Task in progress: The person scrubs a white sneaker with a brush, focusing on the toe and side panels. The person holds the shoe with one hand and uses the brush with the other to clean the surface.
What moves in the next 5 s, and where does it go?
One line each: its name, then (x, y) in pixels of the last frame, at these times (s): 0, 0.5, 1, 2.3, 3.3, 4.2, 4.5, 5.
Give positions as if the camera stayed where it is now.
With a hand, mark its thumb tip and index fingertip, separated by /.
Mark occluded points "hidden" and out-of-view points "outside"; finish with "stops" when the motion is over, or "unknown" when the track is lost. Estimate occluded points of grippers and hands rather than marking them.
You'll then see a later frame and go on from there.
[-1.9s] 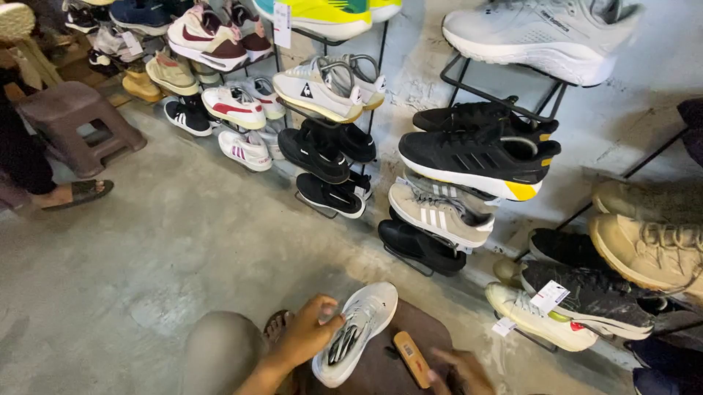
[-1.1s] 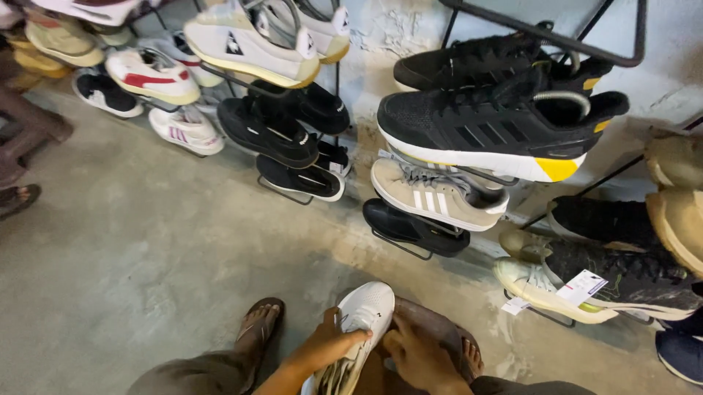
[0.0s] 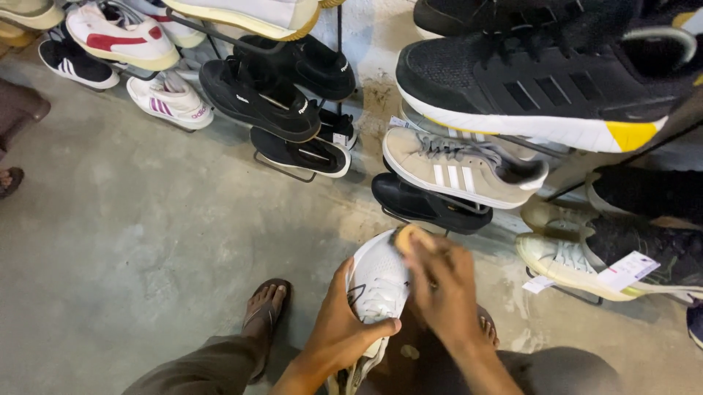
white sneaker: (371, 307) (347, 318) (316, 325) (325, 345) (388, 310) (382, 319) (384, 326) (389, 313)
wooden shoe brush: (413, 248) (399, 248) (333, 289) (350, 305) (451, 263) (414, 292) (437, 262) (444, 264)
left hand: (397, 326)/(347, 260) (365, 335)/(322, 272) (306, 325)/(293, 282) (340, 373)/(291, 290) (405, 336)/(357, 261) (392, 345)/(363, 277) (395, 364)/(358, 287) (403, 352)/(359, 273)
right hand: (406, 266)/(409, 240) (394, 263)/(402, 235) (336, 308)/(332, 280) (345, 315)/(354, 284) (443, 272)/(465, 237) (407, 303)/(417, 268) (436, 267)/(443, 244) (439, 268)/(447, 239)

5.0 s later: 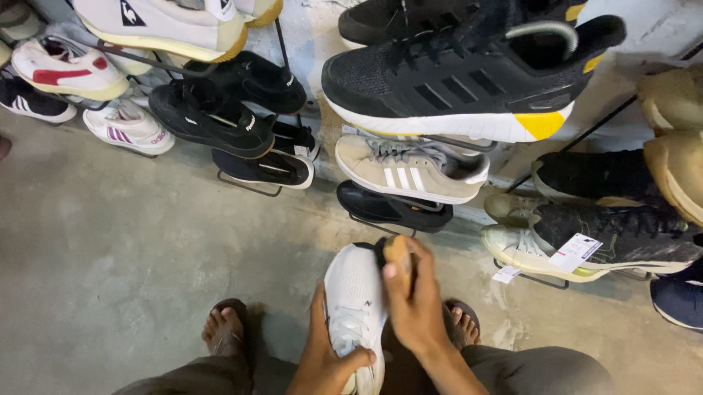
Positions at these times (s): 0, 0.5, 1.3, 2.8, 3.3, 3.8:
white sneaker: (354, 319) (348, 323) (357, 346) (353, 327) (361, 331) (371, 330)
wooden shoe brush: (398, 264) (400, 253) (393, 289) (381, 258) (407, 273) (422, 276)
left hand: (368, 356)/(323, 282) (365, 342)/(311, 277) (378, 370)/(315, 315) (366, 357)/(319, 292) (379, 368)/(328, 294) (366, 361)/(355, 297)
right hand: (392, 269)/(403, 240) (399, 252)/(397, 229) (398, 278)/(388, 253) (378, 263)/(387, 226) (400, 266)/(399, 260) (411, 266)/(416, 282)

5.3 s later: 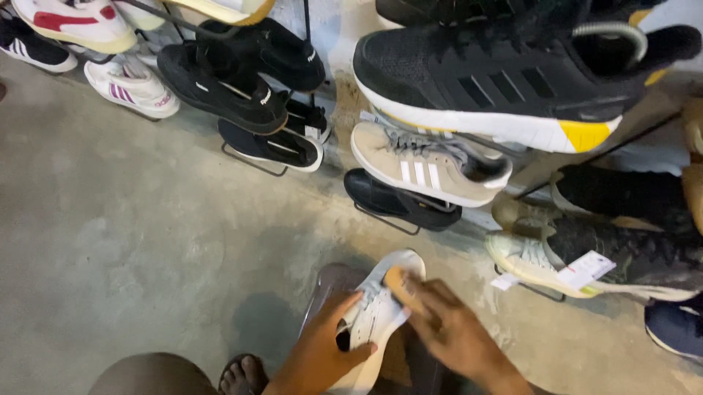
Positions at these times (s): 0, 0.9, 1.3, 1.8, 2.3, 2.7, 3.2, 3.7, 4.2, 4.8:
white sneaker: (371, 323) (372, 304) (368, 311) (362, 310) (361, 310) (363, 308) (359, 312) (359, 312) (359, 308) (357, 306)
wooden shoe brush: (403, 287) (402, 283) (410, 281) (402, 280) (388, 282) (399, 269) (394, 277) (381, 297) stops
left hand: (376, 342)/(361, 293) (368, 316)/(354, 286) (363, 317)/(345, 283) (345, 306)/(340, 278) (350, 307)/(341, 276) (346, 305)/(338, 274) (342, 305)/(339, 276) (338, 302)/(335, 273) stops
right hand: (406, 317)/(403, 271) (400, 303)/(402, 267) (407, 293)/(413, 264) (395, 305)/(409, 256) (386, 306)/(396, 263) (396, 287)/(404, 247) (391, 300)/(396, 255) (387, 323)/(380, 278) (375, 317)/(379, 270) (380, 324)/(379, 283)

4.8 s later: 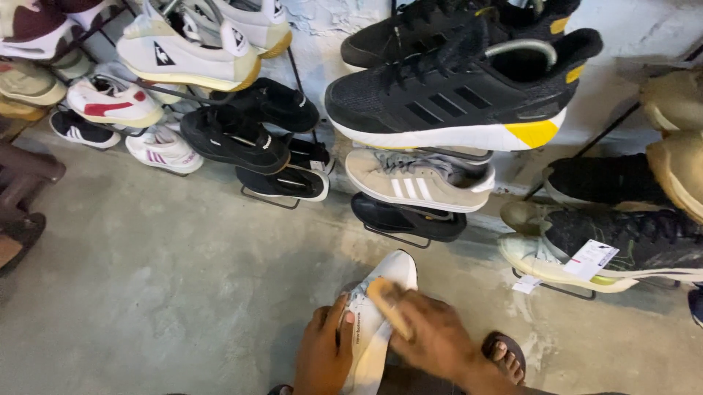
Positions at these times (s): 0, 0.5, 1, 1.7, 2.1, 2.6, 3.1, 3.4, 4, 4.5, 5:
wooden shoe brush: (390, 306) (405, 274) (422, 267) (420, 268) (423, 283) (431, 302) (419, 306) (399, 315) (417, 293) (400, 302) (405, 298)
left hand: (350, 319)/(344, 293) (353, 318)/(347, 296) (353, 319)/(347, 293) (357, 316)/(350, 292) (358, 317)/(354, 294) (353, 316)/(349, 294) (356, 316)/(348, 292) (353, 316)/(339, 294) (363, 319)/(352, 294) (368, 319)/(357, 296) (365, 313)/(352, 296)
right hand: (391, 336)/(386, 297) (402, 303)/(390, 270) (422, 287)/(440, 254) (418, 283)/(431, 267) (412, 306)/(436, 297) (414, 314)/(439, 328) (404, 322)/(431, 327) (386, 332)/(412, 332) (407, 308)/(434, 283) (391, 317)/(409, 289) (400, 316)/(411, 278)

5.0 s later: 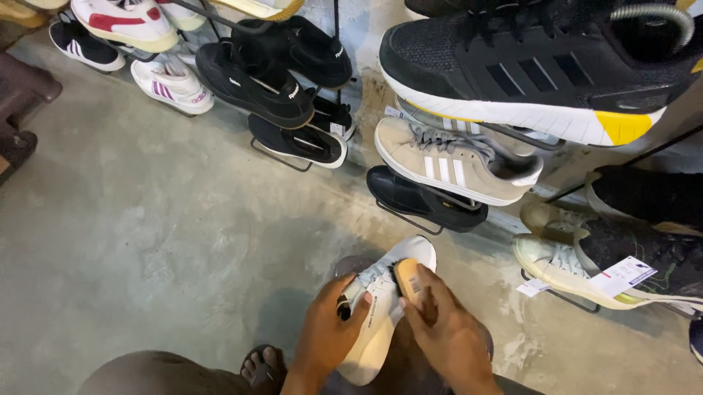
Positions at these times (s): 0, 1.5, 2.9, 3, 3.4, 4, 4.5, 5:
white sneaker: (379, 307) (378, 303) (386, 297) (385, 296) (341, 293) (272, 361) (265, 284) (274, 254)
wooden shoe brush: (412, 285) (423, 266) (445, 259) (449, 264) (395, 282) (328, 296) (303, 260) (323, 237)
left hand: (368, 293)/(355, 273) (373, 296)/(352, 276) (378, 306)/(354, 275) (382, 304)/(359, 272) (315, 274)/(323, 286) (270, 389)/(245, 297) (263, 276)/(258, 252) (266, 250)/(262, 230)
right hand: (405, 303)/(422, 265) (429, 288)/(435, 262) (440, 269)/(450, 266) (442, 266)/(441, 281) (389, 283)/(382, 285) (335, 304)/(338, 291) (303, 277)/(320, 242) (327, 250)/(337, 220)

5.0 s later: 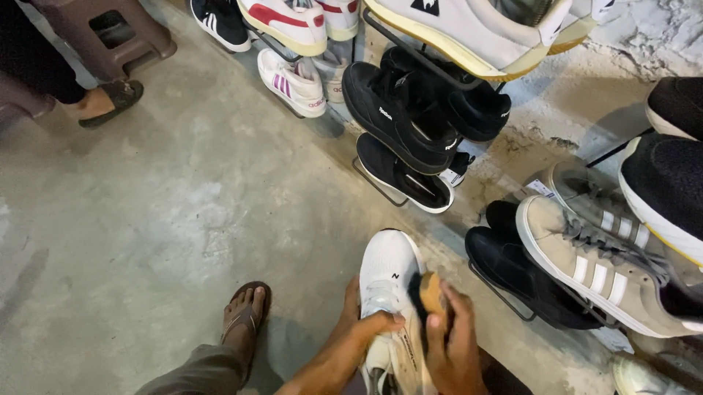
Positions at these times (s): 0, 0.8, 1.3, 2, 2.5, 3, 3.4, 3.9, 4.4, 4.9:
white sneaker: (391, 314) (406, 346) (409, 381) (370, 349) (377, 315) (380, 309) (389, 327) (401, 332) (394, 333) (402, 337)
wooden shoe brush: (431, 301) (472, 303) (480, 337) (444, 291) (441, 275) (431, 285) (442, 294) (473, 276) (459, 287) (449, 306)
left hand: (397, 316)/(372, 275) (412, 373)/(380, 283) outside/(386, 300) (385, 384)/(342, 273) (389, 352)/(353, 250) (388, 340)/(352, 249) (401, 345)/(365, 255) (414, 362)/(375, 262) (411, 364)/(366, 264) (406, 355)/(383, 262)
right hand: (436, 319)/(447, 285) (476, 327)/(499, 292) (480, 368)/(509, 325) (440, 312)/(464, 268) (441, 291)/(457, 252) (430, 307)/(447, 263) (438, 315)/(456, 264) (471, 289)/(492, 250) (454, 300)/(478, 259) (436, 322)/(457, 281)

